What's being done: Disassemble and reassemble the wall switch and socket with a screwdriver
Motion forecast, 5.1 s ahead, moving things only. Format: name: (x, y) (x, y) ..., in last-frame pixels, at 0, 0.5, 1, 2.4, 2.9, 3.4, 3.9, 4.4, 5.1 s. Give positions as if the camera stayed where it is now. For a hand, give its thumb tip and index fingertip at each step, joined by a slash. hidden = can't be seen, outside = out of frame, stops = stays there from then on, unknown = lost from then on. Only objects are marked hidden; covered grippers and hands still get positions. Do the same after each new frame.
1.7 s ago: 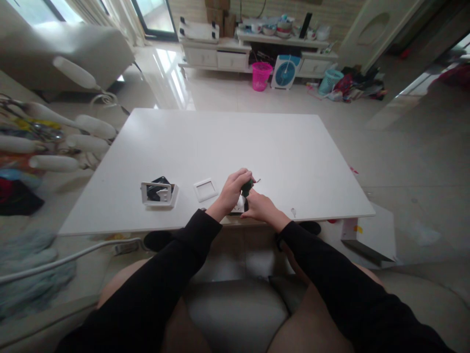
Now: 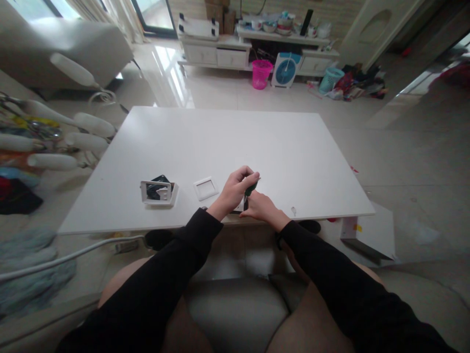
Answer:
green-handled screwdriver: (250, 189) (249, 189) (250, 187) (250, 185) (254, 190) (239, 179) (207, 176) (196, 173) (196, 171)
small metal screw: (260, 179) (260, 179) (260, 179) (260, 179) (260, 179) (260, 179) (257, 183) (255, 186) (230, 191)
left hand: (259, 172)/(254, 182) (258, 172)/(251, 181) (252, 167)/(259, 180) (250, 157)/(255, 182) (264, 158)/(261, 193) (237, 138)/(244, 178) (195, 132)/(209, 168) (176, 126)/(194, 164) (161, 132)/(181, 158)
right hand: (239, 216)/(243, 197) (240, 216)/(242, 195) (239, 216)/(242, 197) (239, 217)/(244, 201) (240, 215)/(244, 204) (239, 216)/(242, 198) (251, 191)/(250, 183) (265, 186)/(260, 187) (242, 187)/(249, 187)

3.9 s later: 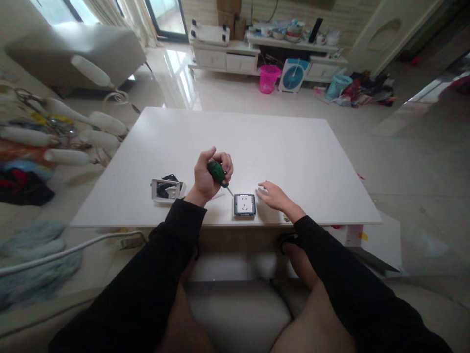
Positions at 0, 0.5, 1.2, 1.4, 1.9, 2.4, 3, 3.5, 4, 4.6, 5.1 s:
green-handled screwdriver: (220, 176) (209, 173) (208, 171) (210, 171) (213, 171) (212, 171) (214, 173) (214, 174) (222, 178) (225, 179) (227, 179)
small metal screw: (265, 186) (262, 188) (242, 192) (243, 192) (250, 191) (244, 192) (242, 195) (233, 196) (232, 198) hidden hidden
left hand: (211, 134)/(221, 169) (194, 128)/(208, 164) (178, 133)/(195, 158) (175, 135)/(193, 158) (179, 135)/(196, 158) (179, 133)/(197, 157) (183, 132)/(201, 157) (199, 132)/(209, 160) (221, 140)/(223, 166) (228, 144)/(228, 174) (232, 148)/(231, 176)
right hand: (257, 194)/(256, 186) (270, 189)/(265, 190) (250, 189)/(257, 189) (249, 190)/(257, 188) (250, 190)/(258, 187) (247, 194)/(252, 189) (248, 197)/(249, 192) (251, 204)/(247, 197) (246, 219)/(243, 193) (246, 218)/(243, 198) (246, 219)/(242, 198)

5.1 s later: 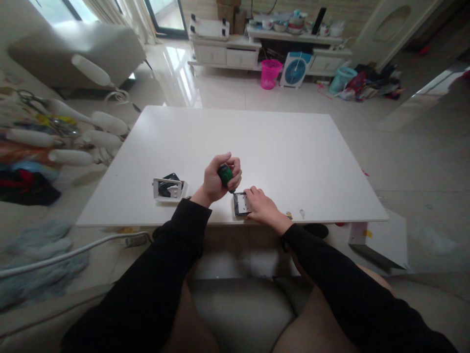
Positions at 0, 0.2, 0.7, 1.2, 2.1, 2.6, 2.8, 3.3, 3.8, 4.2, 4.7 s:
green-handled screwdriver: (227, 177) (228, 179) (229, 179) (230, 181) (240, 189) (242, 188) (241, 188) (241, 189) (244, 192) (238, 185) (236, 185)
left hand: (232, 146)/(231, 175) (234, 150)/(233, 176) (236, 151)/(234, 176) (239, 154)/(236, 177) (253, 172)/(246, 189) (256, 177)/(249, 187) (255, 175)/(250, 186) (260, 175)/(250, 187) (258, 182)/(256, 194) (252, 182)/(241, 178) (240, 177)/(247, 176)

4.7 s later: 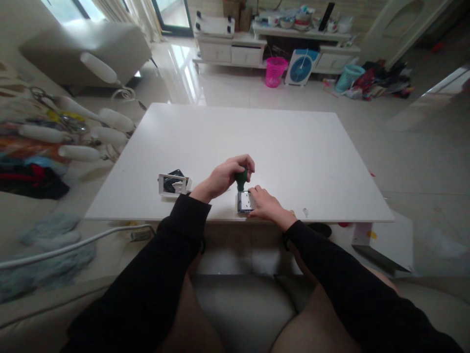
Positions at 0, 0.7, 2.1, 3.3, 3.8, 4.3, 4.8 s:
left hand: (245, 172)/(252, 172) (259, 172)/(246, 166) (251, 178)/(253, 165) (259, 179)/(250, 178) (255, 159)/(255, 168) (254, 171)/(250, 174) (259, 172)/(251, 177)

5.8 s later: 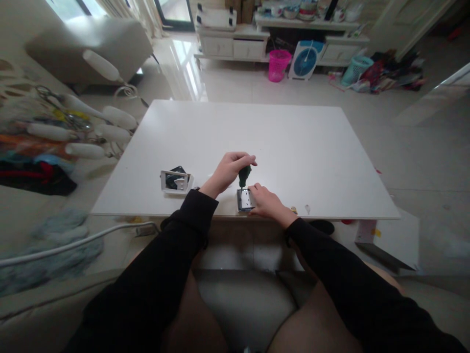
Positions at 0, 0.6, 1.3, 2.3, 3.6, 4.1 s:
left hand: (256, 158)/(254, 167) (262, 175)/(249, 175) (264, 166)/(257, 177) (258, 151)/(255, 172) (262, 153)/(263, 174) (260, 164)/(253, 174)

